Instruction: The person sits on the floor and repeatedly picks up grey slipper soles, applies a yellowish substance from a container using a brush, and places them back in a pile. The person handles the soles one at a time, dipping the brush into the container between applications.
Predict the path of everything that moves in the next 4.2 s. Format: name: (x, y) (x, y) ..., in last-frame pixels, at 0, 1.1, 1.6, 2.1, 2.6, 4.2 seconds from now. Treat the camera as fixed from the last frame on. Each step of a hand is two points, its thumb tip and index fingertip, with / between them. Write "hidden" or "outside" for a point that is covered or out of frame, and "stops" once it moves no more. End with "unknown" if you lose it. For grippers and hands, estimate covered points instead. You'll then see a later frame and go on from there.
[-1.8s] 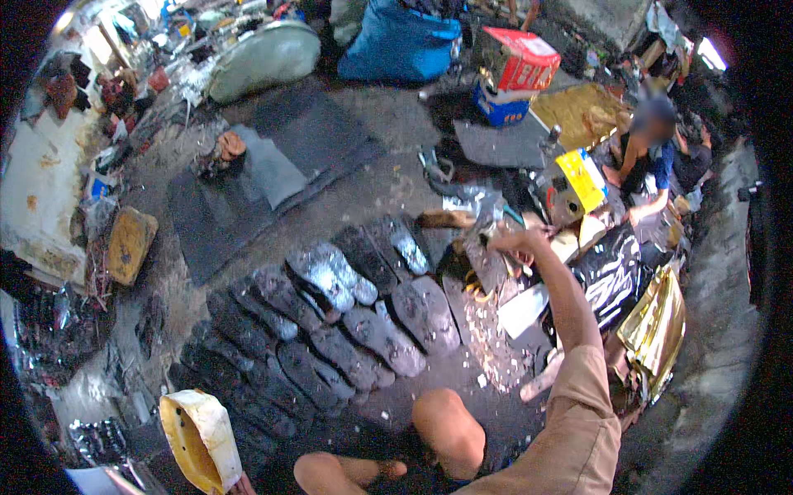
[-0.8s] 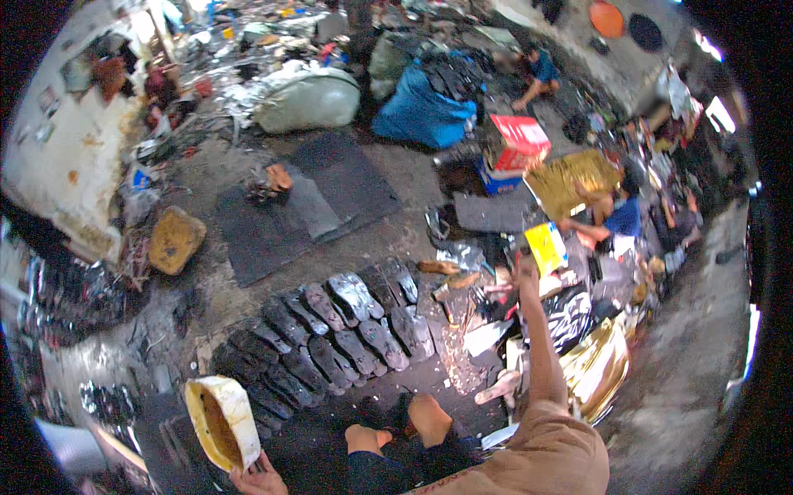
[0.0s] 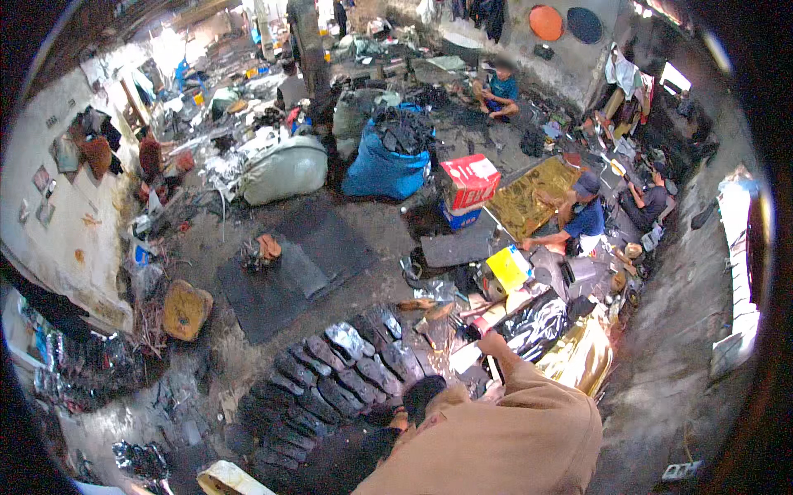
yellow-white plastic glue container: (230, 481) (199, 424) (151, 342) (138, 282) (137, 258) (133, 233)
flat black glue scraper: (470, 332) (396, 297) (340, 257) (320, 258) (286, 254) hidden
left hand: outside (217, 440)/(219, 437) (158, 348)/(163, 355) (138, 294)/(144, 295) (134, 269)/(140, 270) (127, 242)/(133, 248)
right hand: (479, 339)/(485, 341) (394, 293)/(404, 290) (316, 244)/(323, 245) (309, 236)/(312, 239) (284, 230)/(286, 234) (263, 272)/(268, 277)

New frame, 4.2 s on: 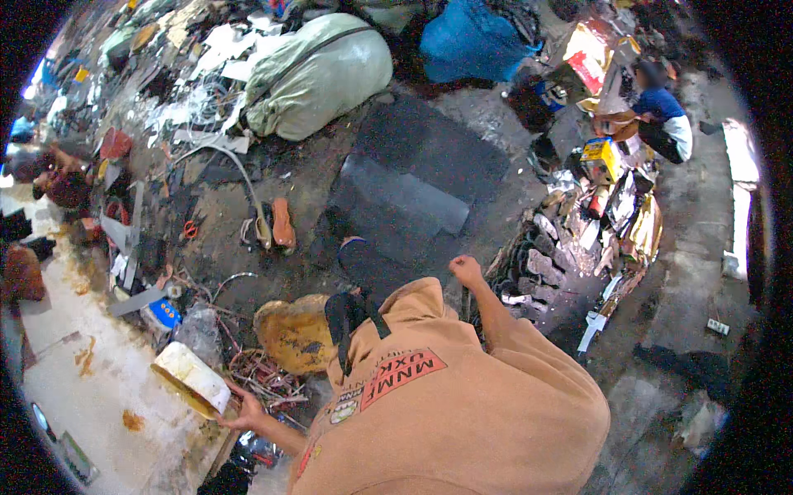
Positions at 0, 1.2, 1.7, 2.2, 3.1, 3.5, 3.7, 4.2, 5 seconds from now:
yellow-white plastic glue container: (191, 380) (266, 319) (292, 258) (278, 122) (272, 5) outside (347, 18) (414, 81) (468, 142)
flat black glue scraper: hidden (468, 206) hidden hidden hidden (514, 211) (475, 259) (474, 247) (466, 241)
left hand: (213, 409)/(214, 392) (252, 377)/(261, 348) (288, 312)/(270, 311) (258, 186)/(259, 183) (239, 53)/(240, 62) (284, 11)/(285, 22) (311, 30)/(308, 38) (390, 77)/(396, 80) (457, 134)/(460, 124)
right hand: (450, 260)/(453, 260) (459, 209)/(465, 215) (481, 250)/(485, 252) (531, 201)/(526, 198) (506, 178)/(514, 173) (522, 207)/(524, 205) (482, 256)/(486, 257) (464, 250)/(472, 252) (467, 241)/(468, 247)

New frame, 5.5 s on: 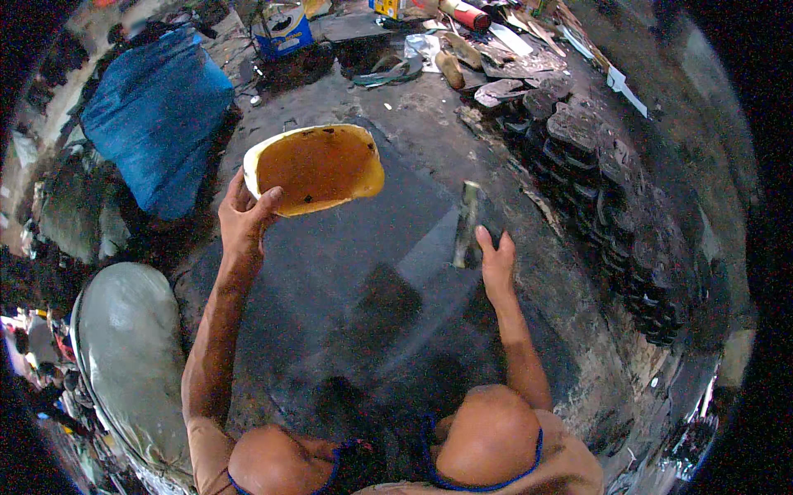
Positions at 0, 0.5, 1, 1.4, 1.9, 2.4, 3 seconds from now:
yellow-white plastic glue container: (315, 170) (323, 155) (345, 138) (203, 248) (202, 382) (208, 371) (208, 371)
flat black glue scraper: (471, 225) (438, 142) (402, 168) (399, 199) (441, 273) (459, 184) (362, 241)
left hand: (278, 188)/(257, 165) (277, 180)/(272, 162) (299, 161)/(317, 156) (175, 304)/(193, 283) (221, 403)/(210, 398) (241, 408)/(247, 407) (229, 371)/(229, 363)
right hand: (480, 228)/(485, 223) (435, 158)/(449, 145) (411, 182)/(408, 164) (402, 194)/(389, 187) (465, 265)/(452, 256) (459, 200)/(464, 179) (373, 245)/(369, 233)

